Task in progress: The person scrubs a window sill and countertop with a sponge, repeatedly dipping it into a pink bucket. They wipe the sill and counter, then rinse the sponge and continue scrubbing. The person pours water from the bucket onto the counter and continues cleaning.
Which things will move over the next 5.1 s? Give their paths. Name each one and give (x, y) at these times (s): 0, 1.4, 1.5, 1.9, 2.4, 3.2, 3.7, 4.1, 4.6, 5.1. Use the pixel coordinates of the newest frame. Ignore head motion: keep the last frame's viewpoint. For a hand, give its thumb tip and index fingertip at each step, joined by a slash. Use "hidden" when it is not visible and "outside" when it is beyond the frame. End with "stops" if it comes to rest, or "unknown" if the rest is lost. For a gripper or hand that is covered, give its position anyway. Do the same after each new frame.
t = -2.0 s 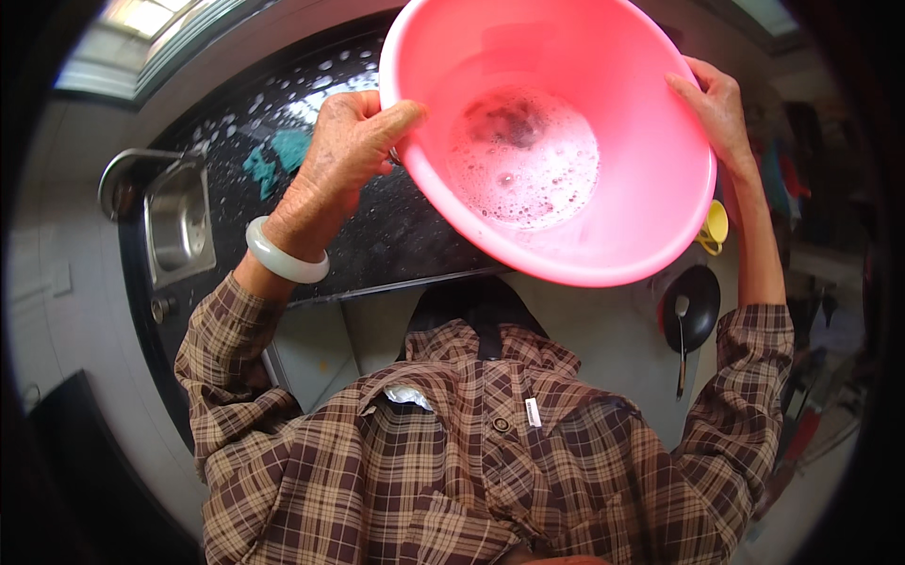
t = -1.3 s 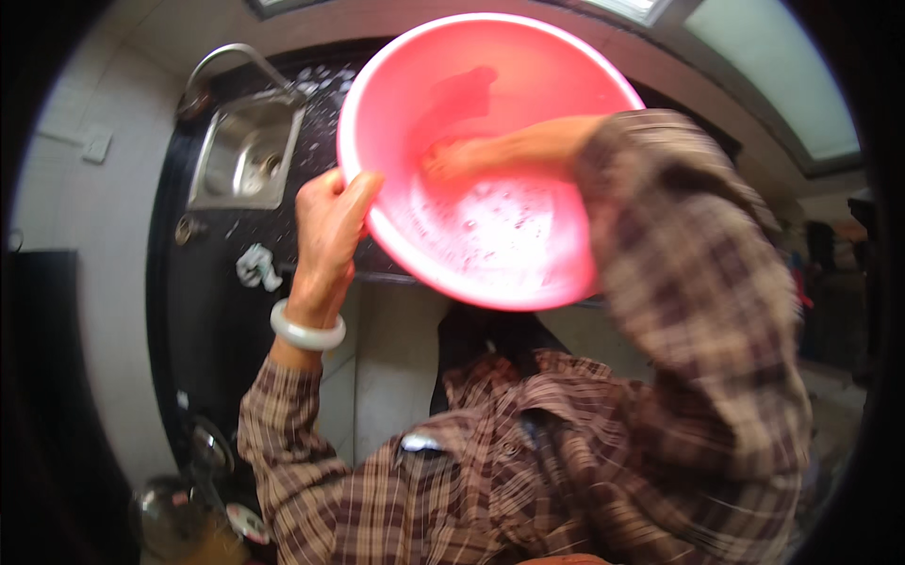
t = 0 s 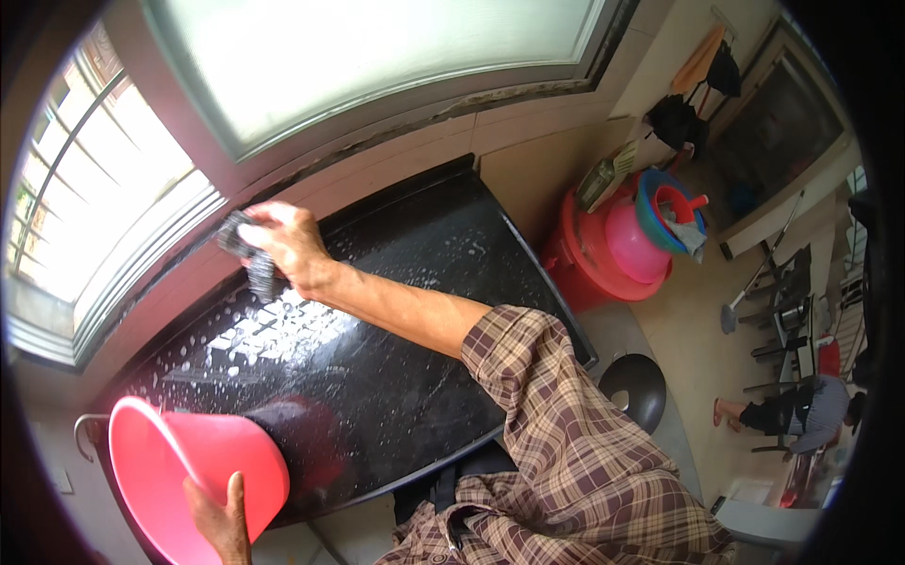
pink plastic bucket: (195, 477) (155, 504) (153, 504) (143, 505) (148, 512) (154, 562) outside (160, 550) stops
dark gray scrubbing sponge: (247, 249) (327, 164) (294, 183) (183, 265) (144, 351) (121, 506) (196, 490) (150, 533) (120, 418) (381, 324)
left hand: (226, 478)/(200, 473) (182, 527)/(155, 507) (185, 527)/(158, 509) (192, 533)/(165, 514) outside outside outside outside outside unknown
right hand: (240, 237)/(238, 227) (322, 170)/(324, 168) (298, 188)/(300, 187) (197, 260)/(192, 257) (227, 242)/(227, 241) (113, 499)/(111, 497) (232, 525)/(234, 520) (148, 549)/(151, 547) (123, 396)/(122, 389) (377, 298)/(392, 292)

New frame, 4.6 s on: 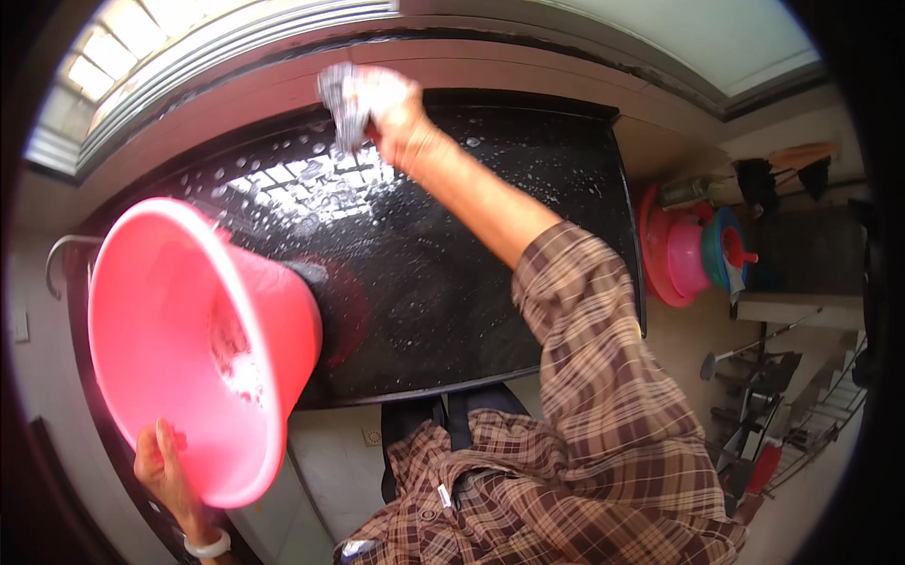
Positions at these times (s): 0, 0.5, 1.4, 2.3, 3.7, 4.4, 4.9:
pink plastic bucket: (202, 346) (188, 363) (190, 381) (185, 355) (147, 354) (258, 306) (289, 290)
dark gray scrubbing sponge: (344, 103) (544, 160) (325, 149) (283, 245) (168, 422) hidden hidden
left hand: (159, 422)/(173, 439) (133, 439)/(139, 446) (128, 458)/(140, 462) (143, 436)/(153, 442) (126, 385)/(133, 397) (117, 421)/(104, 417) (171, 420)/(153, 415)
right hand: (343, 92)/(340, 89) (544, 145)/(549, 148) (332, 148)/(336, 151) (279, 230)/(283, 229) (187, 321)/(181, 297) (229, 191)/(244, 144) (261, 122)/(275, 92)

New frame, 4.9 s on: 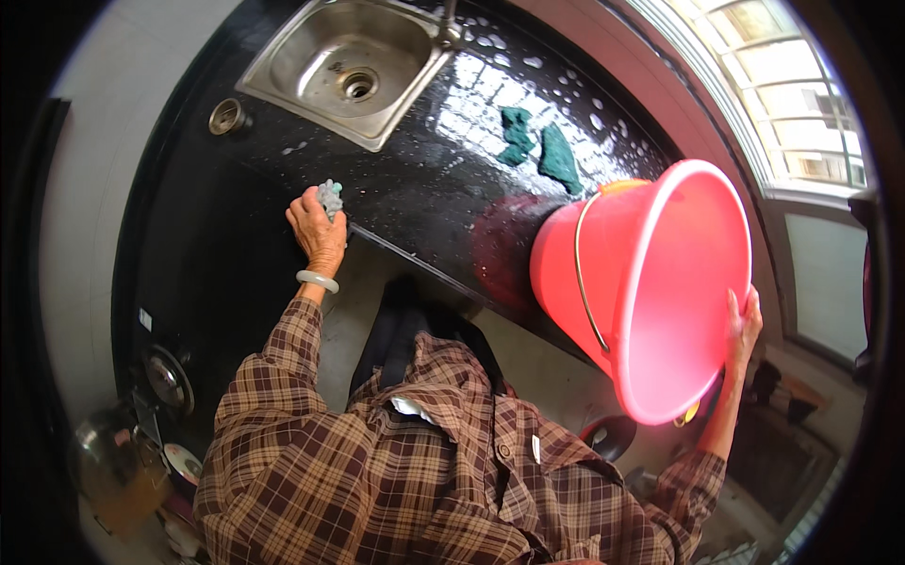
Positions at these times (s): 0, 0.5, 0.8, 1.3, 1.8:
pink plastic bucket: (645, 287) (650, 276) (651, 271) (609, 261) (472, 184)
gray and green cloth: (330, 198) (443, 160) (602, 218) (391, 263) (230, 160)
left hand: (339, 206)/(317, 186) (416, 127)/(469, 133) (576, 163)/(607, 161) (457, 161)/(471, 173) (222, 95)/(249, 84)
right hand: (733, 293)/(739, 279) (739, 279)/(745, 267) (743, 275)/(744, 262) (729, 230)/(728, 221) (638, 100)/(643, 83)

